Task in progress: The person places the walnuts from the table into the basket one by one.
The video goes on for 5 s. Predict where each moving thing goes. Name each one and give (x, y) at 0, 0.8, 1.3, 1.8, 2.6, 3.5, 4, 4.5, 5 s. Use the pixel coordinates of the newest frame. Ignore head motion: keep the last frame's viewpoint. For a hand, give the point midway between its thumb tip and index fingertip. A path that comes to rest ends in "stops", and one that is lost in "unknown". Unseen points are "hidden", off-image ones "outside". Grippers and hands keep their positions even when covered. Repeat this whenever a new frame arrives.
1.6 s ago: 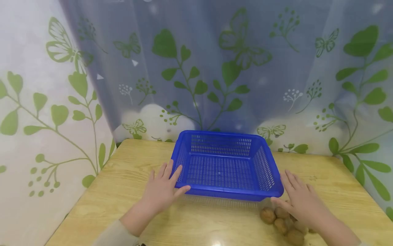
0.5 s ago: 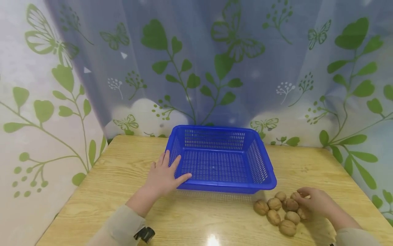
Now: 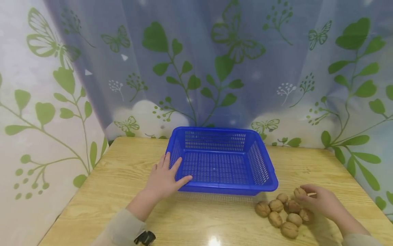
light tan walnut: (300, 193) (287, 175) (273, 169) (257, 158) (236, 146) (213, 131) (209, 131) (200, 135) (193, 140)
right hand: (293, 187) (284, 169) (270, 162) (255, 153) (233, 144) (213, 129) (210, 129) (205, 135) (200, 140)

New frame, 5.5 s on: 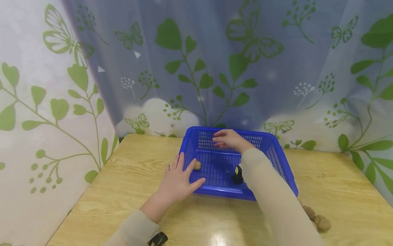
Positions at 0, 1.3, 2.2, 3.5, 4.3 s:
dark brown walnut: (308, 213) (308, 213) (308, 212) (317, 198) (306, 185)
right hand: (213, 137) (297, 161) (302, 200) (311, 190) (301, 177)

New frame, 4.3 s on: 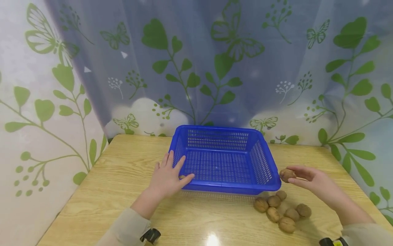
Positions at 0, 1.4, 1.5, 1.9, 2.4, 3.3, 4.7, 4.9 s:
dark brown walnut: (287, 176) (237, 145) (233, 143) (221, 139) (212, 136) (202, 141) (209, 161) (209, 161)
right hand: (283, 169) (234, 142) (231, 141) (220, 136) (211, 134) (202, 138) (253, 137) (269, 145)

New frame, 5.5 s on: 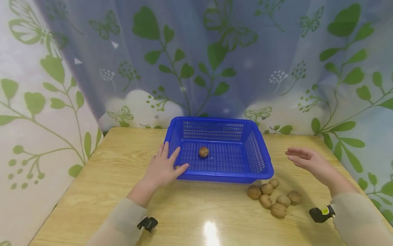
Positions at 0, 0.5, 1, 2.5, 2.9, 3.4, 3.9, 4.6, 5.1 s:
large tan walnut: (294, 197) (294, 197) (294, 197) (300, 179) (297, 169) (280, 158) (261, 150) (242, 133) (230, 123)
right hand: (283, 151) (285, 172) (291, 185) (295, 172) (293, 164) (277, 153) (258, 147) (240, 131) (229, 121)

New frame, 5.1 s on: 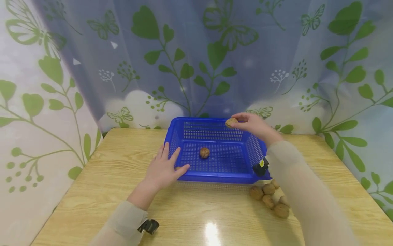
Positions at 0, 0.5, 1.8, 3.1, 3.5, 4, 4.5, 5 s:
large tan walnut: (232, 123) (223, 127) (221, 154) stops
small tan walnut: (275, 184) (275, 184) (275, 184) (275, 184) (275, 184) (277, 185) (284, 182) (289, 178)
right hand: (229, 121) (222, 126) (238, 120) (274, 170) (272, 177) (271, 181) (278, 177) (284, 172)

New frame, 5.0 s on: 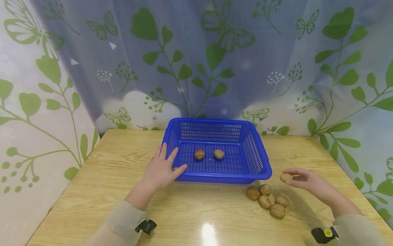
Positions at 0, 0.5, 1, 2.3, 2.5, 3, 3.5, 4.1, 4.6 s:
small tan walnut: (286, 178) (287, 171) (281, 164) (238, 130) (234, 129) (229, 130) (230, 137) (222, 149) (222, 149)
right hand: (280, 172) (282, 165) (276, 160) (235, 130) (231, 128) (226, 130) (226, 137) (236, 129) (254, 136)

